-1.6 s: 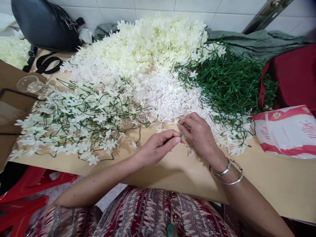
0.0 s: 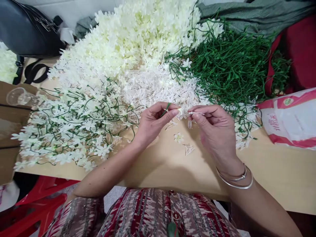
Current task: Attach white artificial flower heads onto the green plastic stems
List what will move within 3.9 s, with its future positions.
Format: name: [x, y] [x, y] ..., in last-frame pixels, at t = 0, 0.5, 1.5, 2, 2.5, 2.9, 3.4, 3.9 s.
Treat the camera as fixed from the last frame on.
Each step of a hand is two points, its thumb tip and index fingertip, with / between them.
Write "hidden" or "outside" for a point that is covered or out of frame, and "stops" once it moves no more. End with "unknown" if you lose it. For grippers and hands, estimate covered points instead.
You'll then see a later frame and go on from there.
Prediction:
green plastic stem: [168, 107] [173, 110] [178, 114] [181, 113] [184, 118] [182, 120] hidden hidden
white flower head: [183, 113] [185, 114] [188, 116] [195, 115] [191, 118] [187, 119] stops
left hand: [180, 111]/[178, 111] [185, 115]/[183, 116] [183, 120]/[183, 114] [183, 118]/[183, 112] [185, 119]/[183, 118] [185, 119]/[180, 121] stops
right hand: [191, 114]/[196, 113] [185, 119]/[185, 119] [188, 118]/[192, 117] [194, 116]/[195, 117] [188, 120]/[191, 118] [184, 120]/[188, 120] [181, 121]/[185, 121] [183, 120]/[186, 120]

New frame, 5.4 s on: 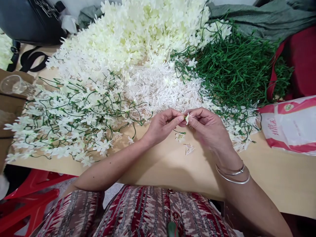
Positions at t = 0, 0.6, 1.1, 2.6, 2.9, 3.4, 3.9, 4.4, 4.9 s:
green plastic stem: [179, 132] [165, 145] [165, 140] [168, 155] [170, 160] [166, 149] [171, 161] stops
white flower head: [187, 119] [179, 136] [172, 151] [173, 168] [174, 173] [180, 170] [176, 169] stops
white flower head: [179, 137] [182, 137] [188, 120] [190, 115] [189, 114] [154, 129] [151, 128] [151, 128] hidden
left hand: [188, 117]/[184, 122] [182, 137]/[181, 139] [186, 124]/[187, 118] [193, 121]/[184, 119] [192, 122]/[183, 119] [151, 136]/[155, 132] [163, 146]/[171, 143] [162, 143]/[172, 142] [155, 141]/[166, 139]
right hand: [185, 119]/[189, 120] [182, 137]/[182, 141] [184, 122]/[190, 121] [190, 118]/[198, 118] [188, 118]/[194, 105] [184, 116]/[182, 117] [182, 116]/[179, 120] [180, 113]/[177, 115] [188, 116]/[186, 118]

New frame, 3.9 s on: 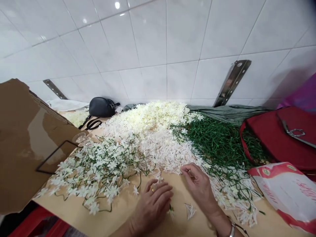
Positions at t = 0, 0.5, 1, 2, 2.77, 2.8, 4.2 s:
green plastic stem: [170, 206] [170, 206] [170, 206] [170, 206] [177, 183] [177, 183] hidden
white flower head: [159, 177] [159, 177] hidden hidden [186, 181] [186, 181] [180, 185]
left hand: [167, 199]/[175, 197] [167, 196]/[175, 196] [160, 192]/[170, 190] [172, 211]/[174, 212] [180, 183]/[181, 183] [180, 183]/[181, 182] [179, 185]/[179, 190]
right hand: [183, 170]/[181, 173] [182, 167]/[180, 169] [188, 170]/[187, 172] [192, 171]/[193, 171] [184, 180]/[187, 179] [184, 180]/[187, 180] [178, 186]/[183, 186]

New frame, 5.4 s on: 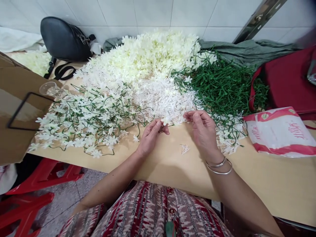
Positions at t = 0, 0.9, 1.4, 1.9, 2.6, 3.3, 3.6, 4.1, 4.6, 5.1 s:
white flower head: [165, 121] [174, 129] [172, 130] hidden hidden hidden hidden hidden hidden hidden
white flower head: hidden hidden hidden [157, 128] [165, 128] [171, 127] [175, 125] [172, 124] [166, 121] [172, 122]
left hand: [161, 122]/[164, 128] [173, 129]/[171, 131] [173, 130]/[172, 133] [136, 123]/[103, 108] [163, 128]/[164, 129] [171, 125]/[167, 122] [174, 128]/[171, 125] [172, 127]/[170, 122] [166, 121]/[166, 120] [171, 125]/[171, 123]
right hand: [194, 113]/[189, 115] [174, 129]/[175, 129] [173, 130]/[175, 132] [198, 112]/[198, 112] [195, 114]/[193, 111] [189, 118]/[186, 114] [177, 126]/[175, 122] [187, 118]/[188, 119] [176, 135]/[176, 140] [175, 125]/[176, 126]

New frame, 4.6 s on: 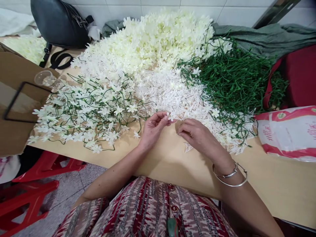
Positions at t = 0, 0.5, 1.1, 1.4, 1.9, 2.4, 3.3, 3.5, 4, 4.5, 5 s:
white flower head: [170, 117] [176, 119] [178, 122] [179, 123] [176, 126] [182, 122] [175, 118] [175, 119] [196, 119] [192, 119] [188, 121]
green plastic stem: hidden hidden hidden hidden hidden hidden hidden [189, 84] [176, 127] [175, 129] [176, 130]
left hand: [170, 117]/[170, 115] [176, 121]/[175, 119] [178, 125]/[178, 122] [178, 128]/[179, 123] [174, 126]/[174, 126] [178, 131]/[180, 128] [180, 76]/[182, 80] [183, 84]/[184, 84] [178, 119]/[175, 120] [178, 120]/[178, 119] [178, 121]/[181, 120]
right hand: [179, 132]/[179, 137] [180, 122]/[180, 123] [179, 122]/[180, 123] [179, 123]/[179, 121] [179, 127]/[178, 130] [184, 122]/[185, 123] [181, 122]/[177, 123] [179, 122]/[176, 124] [193, 118]/[194, 118] [188, 119]/[189, 118] [184, 121]/[186, 120]

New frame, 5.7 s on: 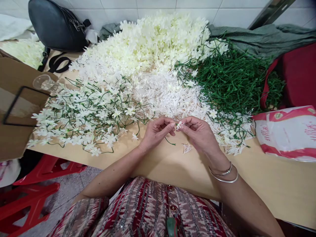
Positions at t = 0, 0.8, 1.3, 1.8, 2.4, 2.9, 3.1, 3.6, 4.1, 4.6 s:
white flower head: [180, 125] [178, 125] [181, 125] [180, 126] [179, 125] [174, 133] [174, 134] [174, 135] stops
green plastic stem: [168, 140] [168, 140] [170, 141] [168, 141] [169, 141] [165, 148] [165, 150] [164, 149] stops
left hand: [178, 126]/[176, 127] [178, 126]/[175, 129] [179, 126]/[175, 128] [179, 126]/[176, 129] [179, 127]/[176, 129] [168, 130]/[168, 133] [172, 129]/[175, 127] [187, 123]/[186, 119] [186, 115]/[184, 115] [187, 119]/[189, 116]
right hand: [177, 126]/[178, 125] [176, 126]/[177, 127] [179, 127]/[179, 124] [178, 126]/[180, 127] [178, 126]/[181, 126] [181, 126]/[179, 128] [186, 121]/[185, 124] [209, 106]/[213, 108] [196, 114]/[198, 114] [188, 118]/[192, 118]

